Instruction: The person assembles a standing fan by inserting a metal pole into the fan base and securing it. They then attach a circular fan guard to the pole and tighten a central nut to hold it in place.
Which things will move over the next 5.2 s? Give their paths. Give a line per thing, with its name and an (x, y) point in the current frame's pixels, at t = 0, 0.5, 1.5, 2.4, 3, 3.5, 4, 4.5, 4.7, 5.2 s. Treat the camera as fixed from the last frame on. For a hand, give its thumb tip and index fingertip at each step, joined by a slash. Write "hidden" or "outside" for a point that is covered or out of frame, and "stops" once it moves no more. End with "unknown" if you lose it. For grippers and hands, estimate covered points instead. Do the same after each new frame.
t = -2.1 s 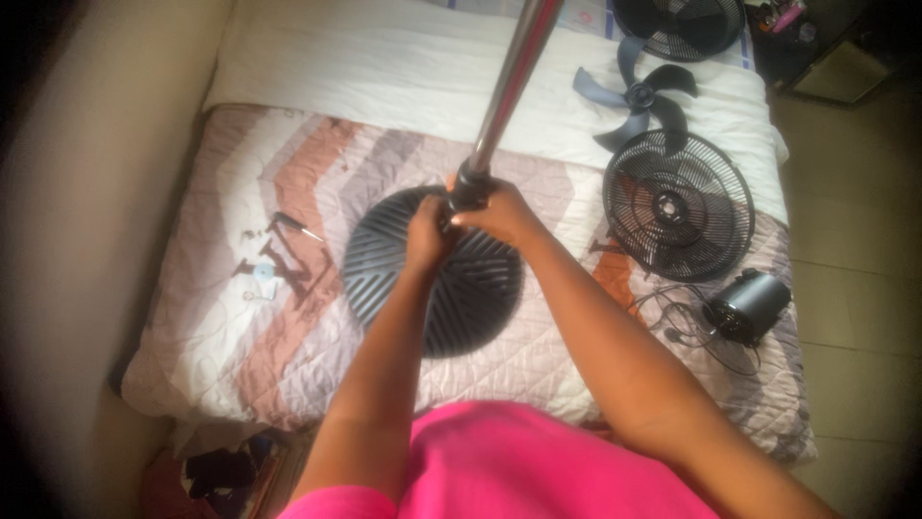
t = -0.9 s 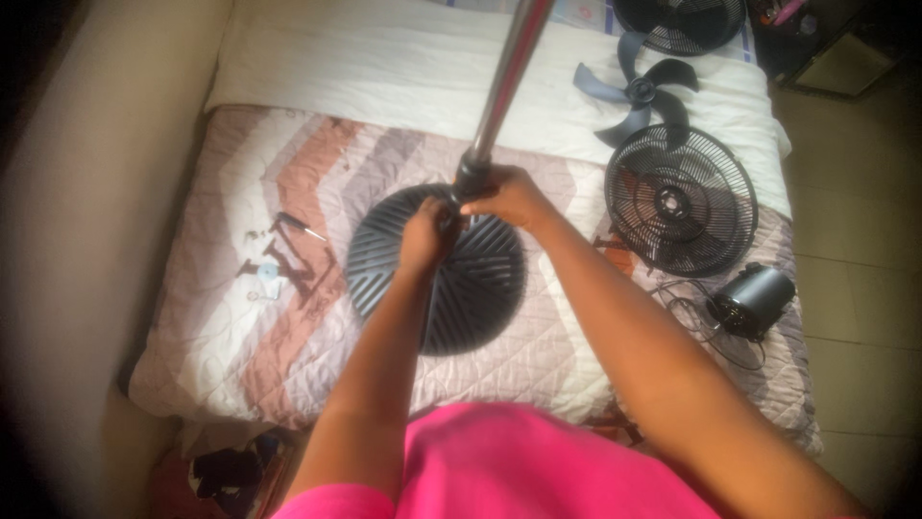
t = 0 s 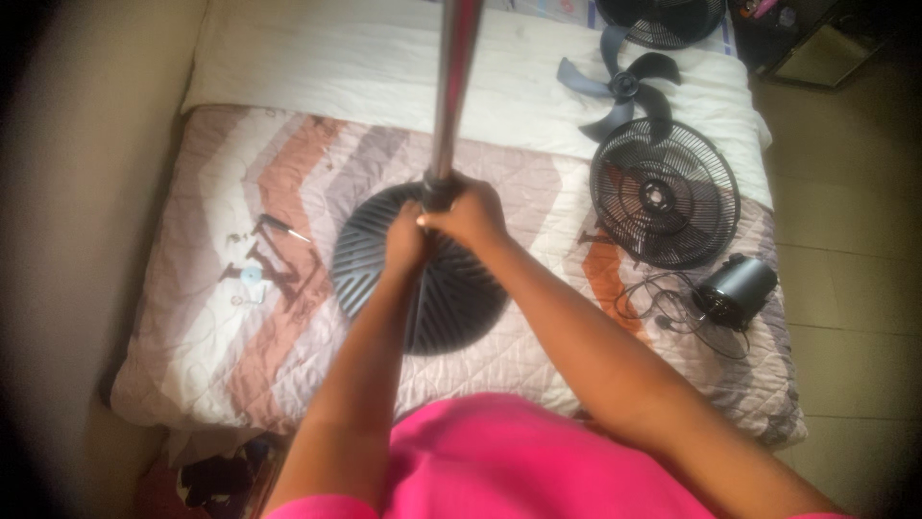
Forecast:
chrome and black fan pole: (442, 154) (460, 146) (465, 160) (489, 147) (495, 137) (490, 131) (469, 148) (454, 164) (451, 146) (471, 158)
left hand: (438, 222)/(431, 202) (446, 215)/(441, 205) (446, 230)/(442, 213) (458, 233)/(452, 220) (464, 221)/(451, 209) (461, 215)/(448, 203) (449, 228)/(447, 210) (447, 232)/(444, 226) (450, 215)/(441, 204) (455, 232)/(455, 222)
right hand: (424, 221)/(433, 182) (421, 202)/(439, 192) (422, 214)/(440, 207) (449, 214)/(452, 190) (450, 202)/(463, 185) (446, 198)/(465, 181) (428, 213)/(448, 191) (421, 215)/(433, 200) (414, 203)/(427, 187) (430, 205)/(441, 192)

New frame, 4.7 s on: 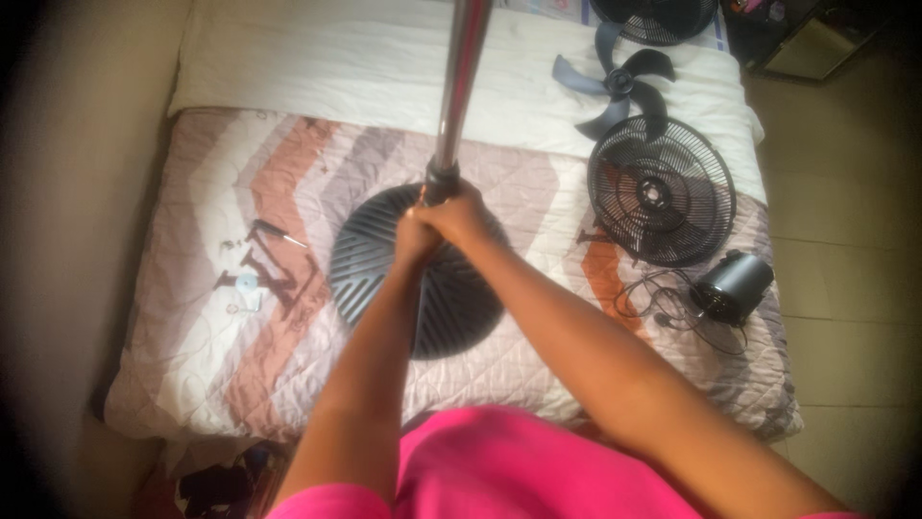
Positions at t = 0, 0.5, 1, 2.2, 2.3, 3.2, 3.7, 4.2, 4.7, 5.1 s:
chrome and black fan pole: (447, 150) (467, 161) (474, 165) (464, 155) (471, 166) (467, 152) (478, 181) (480, 171) (477, 187) (472, 185)
left hand: (447, 218)/(438, 207) (453, 236)/(452, 225) (460, 228)/(456, 217) (456, 221)/(446, 189) (457, 224)/(453, 193) (460, 215)/(457, 193) (467, 234)/(467, 209) (460, 215)/(458, 199) (464, 233)/(447, 217) (462, 238)/(461, 208)
right hand: (412, 210)/(424, 193) (428, 212)/(439, 198) (432, 212)/(435, 205) (422, 216)/(430, 200) (427, 216)/(434, 209) (422, 193)/(435, 183) (428, 204)/(443, 202) (432, 211)/(438, 203) (444, 239)/(432, 213) (428, 222)/(434, 213)

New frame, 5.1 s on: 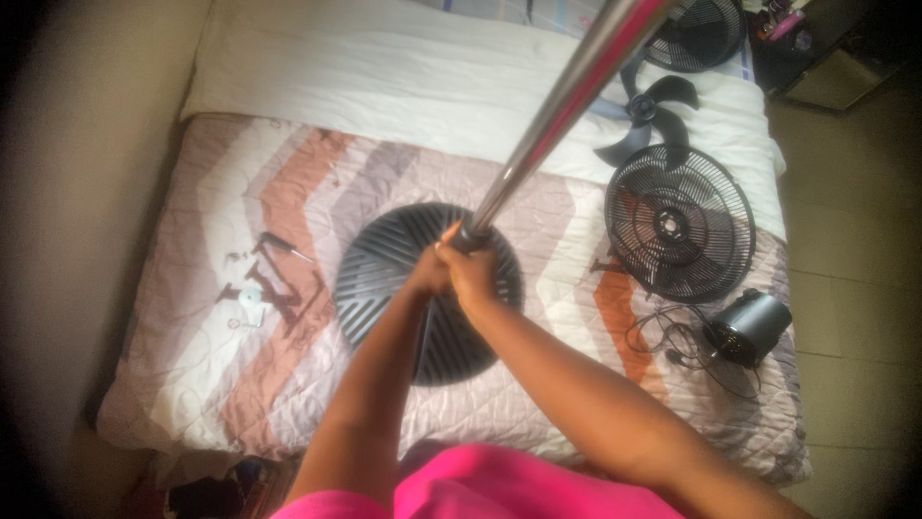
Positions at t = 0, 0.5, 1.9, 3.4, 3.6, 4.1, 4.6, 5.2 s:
chrome and black fan pole: (486, 212) (485, 216) (485, 205) (493, 197) (492, 201) (501, 218) (504, 204) (501, 197)
left hand: (471, 264)/(472, 233) (469, 257)/(462, 239) (468, 252)/(470, 217) (470, 253)/(475, 222) (467, 243)/(461, 225) (476, 262)/(478, 233) (470, 234)/(474, 219) (480, 247)/(478, 214)
right hand: (439, 248)/(446, 240) (448, 281)/(448, 266) (437, 230)/(448, 222) (440, 230)/(450, 224) (450, 245)/(443, 202) (447, 241)/(455, 234) (448, 248)/(452, 233) (443, 231)/(458, 217)

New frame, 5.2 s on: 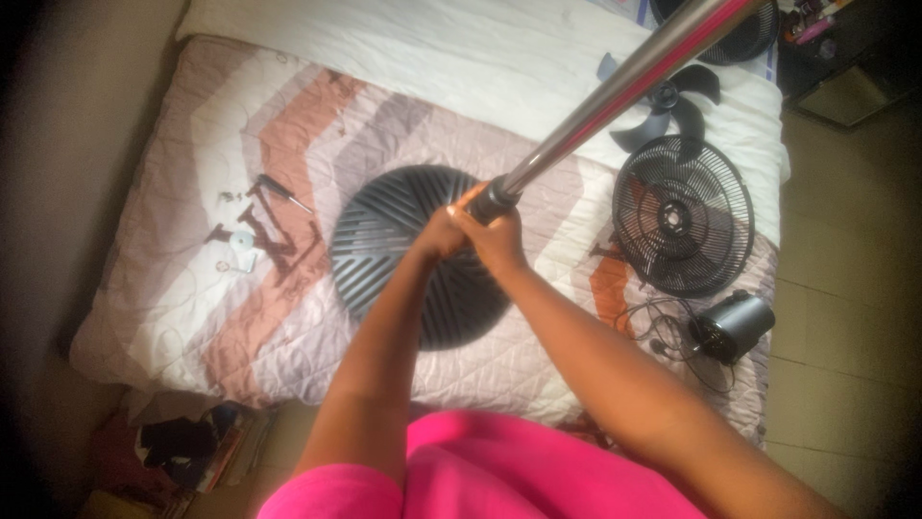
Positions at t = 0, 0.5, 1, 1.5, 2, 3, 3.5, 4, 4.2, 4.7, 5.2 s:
chrome and black fan pole: (514, 182) (512, 204) (510, 199) (508, 177) (507, 184) (535, 200) (685, 163) (698, 177) (700, 179) (708, 182) (696, 181)
left hand: (482, 231)/(484, 196) (477, 246)/(488, 208) (471, 232)/(468, 218) (482, 222)/(478, 196) (480, 232)/(495, 194) (413, 286)/(379, 273) (373, 272)/(357, 274) (389, 262)/(370, 273) (391, 260)/(372, 270) (394, 255)/(372, 264) (388, 265)/(367, 268)
right hand: (450, 212)/(468, 199) (448, 219)/(461, 219) (450, 244)/(456, 232) (454, 220)/(469, 188) (457, 206)/(465, 202) (468, 248)/(466, 223) (587, 202)/(597, 190) (602, 187)/(615, 193) (612, 181)/(615, 188) (601, 195)/(611, 197) (559, 208)/(561, 207)

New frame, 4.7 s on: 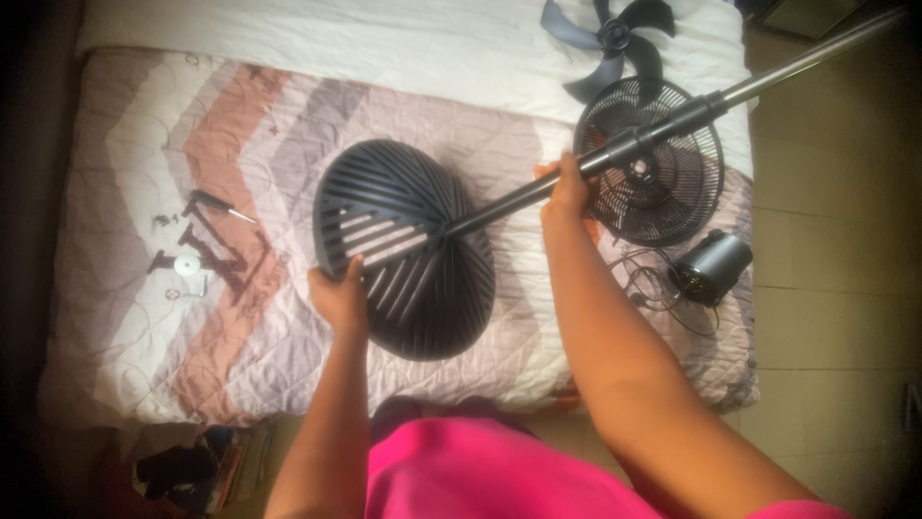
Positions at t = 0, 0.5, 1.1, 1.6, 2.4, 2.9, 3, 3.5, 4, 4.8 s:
chrome and black fan pole: (674, 124) (663, 122) (597, 132) (430, 162) (432, 156) (433, 171) (429, 157) (435, 171) (434, 186) (422, 189)
round black ribbed fan base: (405, 249) (404, 255) (384, 269) (384, 278) stops
left hand: (359, 258)/(339, 271) (356, 269)/(335, 275) (324, 279)/(290, 276) (463, 230)/(427, 170) (429, 204)/(416, 190) (427, 203)/(416, 204) (423, 202)/(415, 201) (429, 204)/(421, 199) stops
right hand: (563, 157)/(575, 156) (525, 176)/(528, 174) (484, 194)/(489, 184) (403, 222)/(402, 208) (395, 231)/(408, 222) (417, 254)/(423, 244) (396, 239)/(411, 230) (404, 247)/(410, 222) (393, 229)/(421, 224) (420, 254)/(400, 196)

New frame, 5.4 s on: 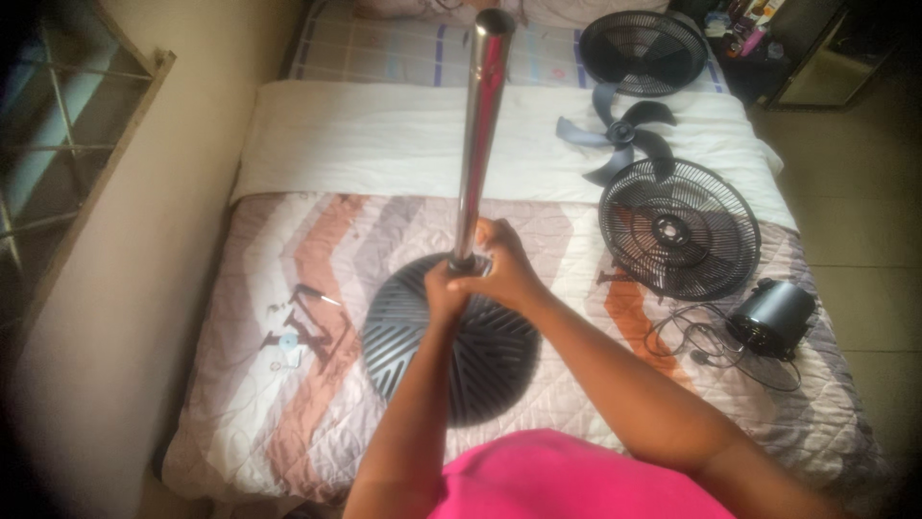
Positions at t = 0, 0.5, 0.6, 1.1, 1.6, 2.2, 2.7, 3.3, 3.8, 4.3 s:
right hand: (457, 285)/(474, 226) (450, 294)/(478, 215) (459, 282)/(487, 203) (446, 285)/(474, 217) (440, 285)/(481, 207) (450, 283)/(482, 206) (438, 272)/(468, 218) (439, 279)/(468, 221) (460, 282)/(475, 239) (449, 268)/(461, 220)

